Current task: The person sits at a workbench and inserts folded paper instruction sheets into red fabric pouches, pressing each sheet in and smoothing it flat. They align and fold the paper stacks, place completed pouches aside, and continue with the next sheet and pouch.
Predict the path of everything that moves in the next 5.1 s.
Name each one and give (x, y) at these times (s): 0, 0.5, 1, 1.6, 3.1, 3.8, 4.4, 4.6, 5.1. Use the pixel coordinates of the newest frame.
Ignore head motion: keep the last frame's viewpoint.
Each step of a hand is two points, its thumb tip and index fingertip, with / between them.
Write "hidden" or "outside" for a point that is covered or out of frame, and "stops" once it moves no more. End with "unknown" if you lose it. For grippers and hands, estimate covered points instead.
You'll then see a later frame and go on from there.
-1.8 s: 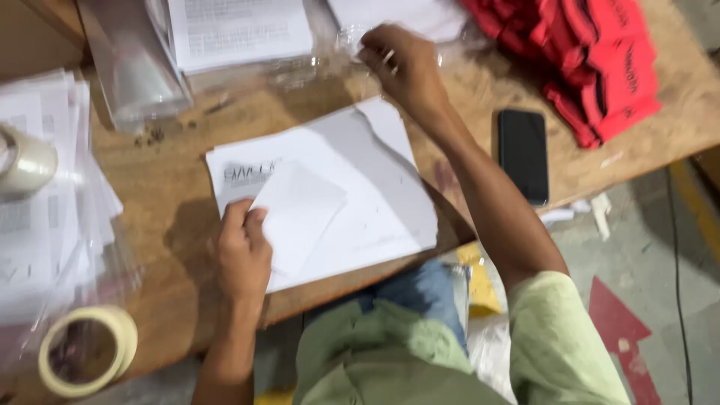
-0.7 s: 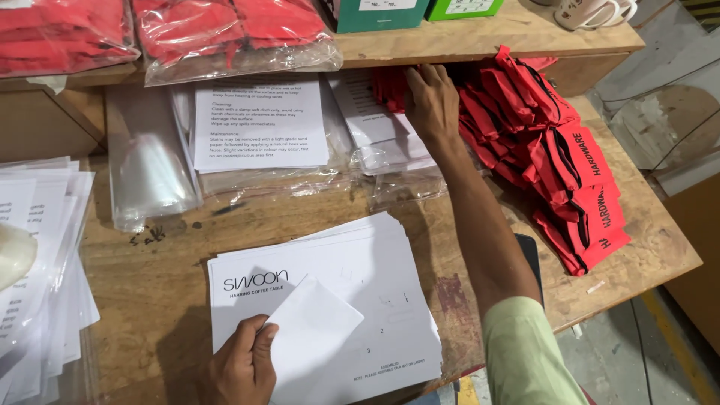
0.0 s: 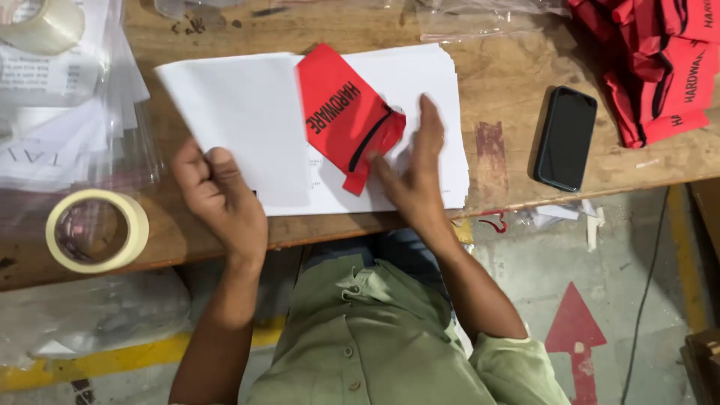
folded white paper sheet: (238, 126) (469, 122) (425, 111) (425, 111) (457, 177) (431, 197) (425, 200) (416, 207) (410, 207)
red HARDWARE fabric pouch: (347, 115) (317, 115) (327, 118) (349, 104) (327, 120) (327, 119) (315, 128) (318, 116) (342, 117)
left hand: (213, 151)/(207, 138) (381, 150)/(370, 106) (363, 128)/(370, 122) (402, 155)/(411, 140) (367, 159)/(365, 155) (368, 164)/(372, 139) (378, 159)/(372, 156) (377, 146)/(373, 145) (368, 174)/(372, 163)
right hand: (369, 161)/(419, 100) (500, 149)/(550, 103) (389, 144)/(405, 151) (414, 151)/(397, 153) (444, 207)/(450, 183) (407, 223)/(402, 206) (417, 204)/(428, 176) (408, 212)/(412, 185) (406, 208)/(412, 181)

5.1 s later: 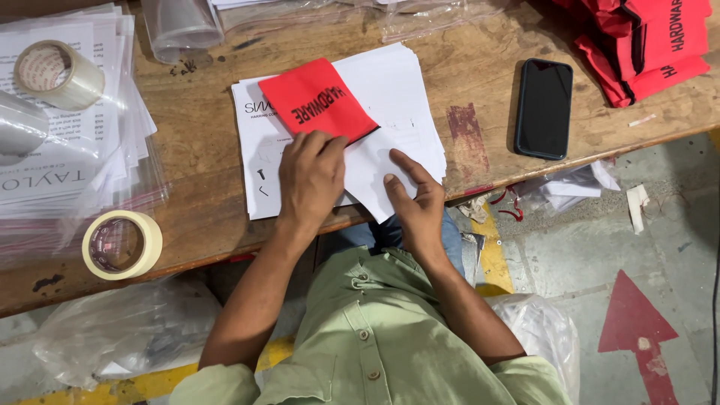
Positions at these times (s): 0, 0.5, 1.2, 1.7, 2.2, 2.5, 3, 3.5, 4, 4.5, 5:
folded white paper sheet: (377, 169) (374, 161) (385, 164) (388, 181) (386, 172) (383, 164) (383, 173) (373, 170) (381, 172) hidden hidden
red HARDWARE fabric pouch: (316, 105) (324, 97) (308, 94) (340, 99) (335, 103) (324, 100) (328, 96) (361, 105) (357, 112) (352, 120) (356, 115)
left hand: (344, 151)/(345, 139) (330, 161)/(311, 131) (367, 147)/(360, 122) (368, 168)/(372, 153) (366, 163)/(368, 149) (367, 138)/(367, 123) (381, 158)/(377, 149) (347, 174)/(336, 138) (357, 181)/(352, 142) (389, 174)/(387, 168) (373, 168)/(376, 160)
right hand: (388, 179)/(391, 153) (397, 170)/(402, 145) (399, 182)/(400, 163) (405, 165)/(407, 149) (394, 183)/(399, 145) (379, 193)/(370, 173) (371, 188)/(367, 173) (381, 178)/(387, 164) (380, 179)/(403, 151) (383, 185)/(414, 145) (380, 172)/(386, 168)

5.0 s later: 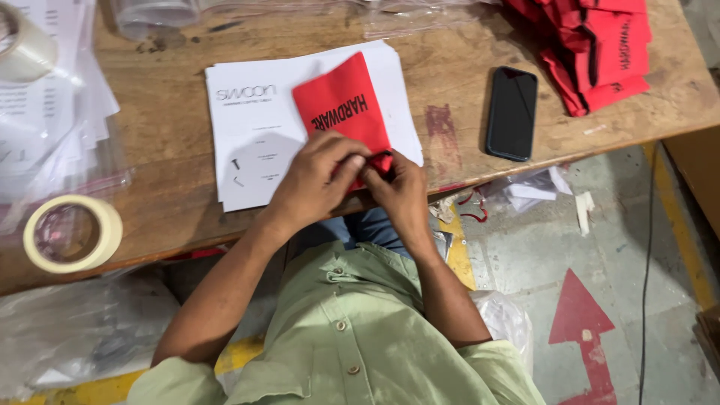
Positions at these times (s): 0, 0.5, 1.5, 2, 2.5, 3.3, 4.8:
red HARDWARE fabric pouch: (342, 110) (409, 85) hidden hidden hidden hidden hidden
Swoon instruction sheet: (270, 126) (270, 126) (270, 126) (266, 79) (208, 17) outside (336, 132)
left hand: (359, 162)/(361, 155) (349, 178)/(347, 154) (356, 202)/(349, 162) (331, 170)/(322, 171) (315, 164)/(302, 157) (293, 154)/(295, 144) (334, 198)/(356, 197)
right hand: (364, 168)/(369, 164) (431, 126)/(443, 87) (502, 179)/(469, 151) (446, 24)/(447, 4) (324, 4)/outside outside (437, 135)/(438, 116)

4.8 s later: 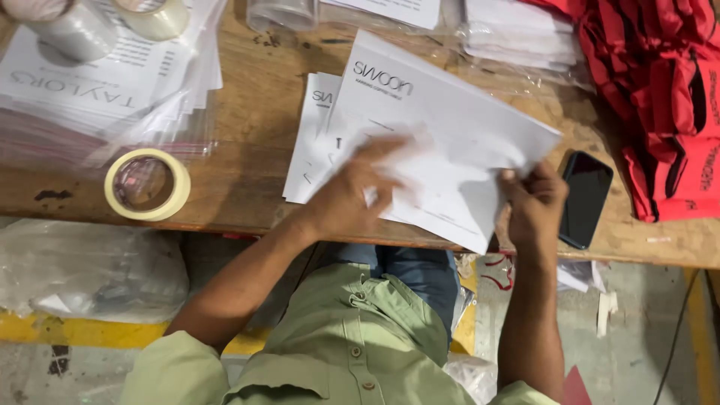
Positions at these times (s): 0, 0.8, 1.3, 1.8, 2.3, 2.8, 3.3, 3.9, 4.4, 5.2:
Swoon instruction sheet: (433, 141) (416, 167) (404, 166) (402, 165) (401, 165) (400, 163) (404, 158) (421, 144) (387, 146) (386, 148)
left hand: (390, 199)/(412, 204) (347, 99)/(361, 82) (346, 100)/(361, 106) (346, 101)/(364, 96) (344, 106)/(364, 101) (332, 103)/(337, 110) (336, 92)/(340, 90) (334, 95)/(347, 72) (336, 101)/(343, 71) (339, 100)/(347, 73)
right hand: (499, 171)/(504, 155) (465, 196)/(509, 143) (406, 256)/(418, 213) (403, 247)/(413, 211) (396, 246)/(413, 198) (442, 236)/(509, 203) (452, 227)/(514, 194) (477, 198)/(474, 195) (402, 216)/(387, 181) (393, 219)/(380, 183)

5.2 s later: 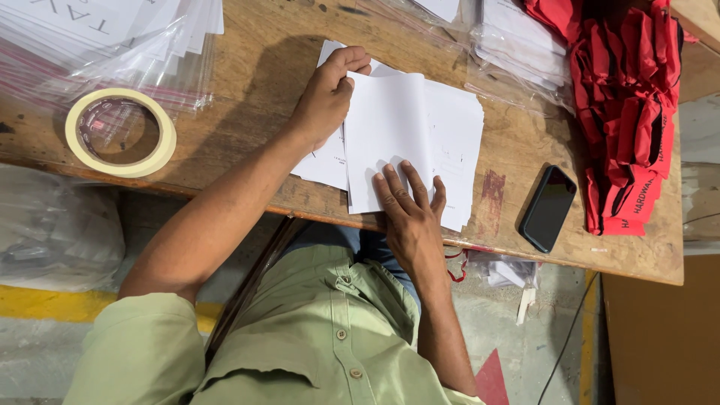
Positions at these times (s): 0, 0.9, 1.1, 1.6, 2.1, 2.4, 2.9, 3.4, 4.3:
Swoon instruction sheet: (388, 141) (377, 144) (380, 147) (382, 137) (416, 116) (460, 98) (424, 103) (408, 94) (417, 95)
left hand: (350, 79)/(364, 52) (337, 76)/(361, 45) (335, 76)/(360, 46) (336, 72)/(362, 39) (380, 89)/(367, 28) (416, 187)/(433, 155) (393, 148)/(397, 146) (388, 142)/(395, 126) (383, 132)/(402, 146)
right hand: (383, 214)/(378, 175) (388, 106)/(413, 73) (395, 111)/(419, 82) (398, 238)/(421, 199) (440, 133)/(433, 128) (447, 133)/(455, 117) (445, 147)/(442, 112) (414, 148)/(401, 116) (426, 149)/(449, 98)

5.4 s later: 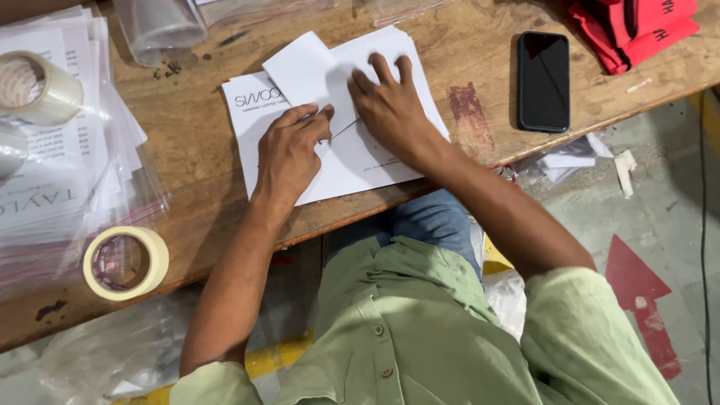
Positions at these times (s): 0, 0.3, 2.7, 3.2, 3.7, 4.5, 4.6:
Swoon instruction sheet: (313, 81) (312, 88) (312, 103) (293, 93) (290, 68) (381, 85) (378, 86)
red HARDWARE fabric pouch: hidden hidden outside outside (343, 124) (259, 90) (289, 76)
left hand: (307, 134)/(328, 127) (305, 132)/(328, 125) (285, 108)/(267, 81) (270, 109)/(242, 77) (248, 85)/(230, 56) (335, 105)/(331, 85) (348, 110)/(347, 87)
right hand: (368, 97)/(357, 74) (321, 51)/(307, 27) outside outside (384, 85)/(375, 70) (385, 105)/(380, 101) (372, 106)/(365, 109)

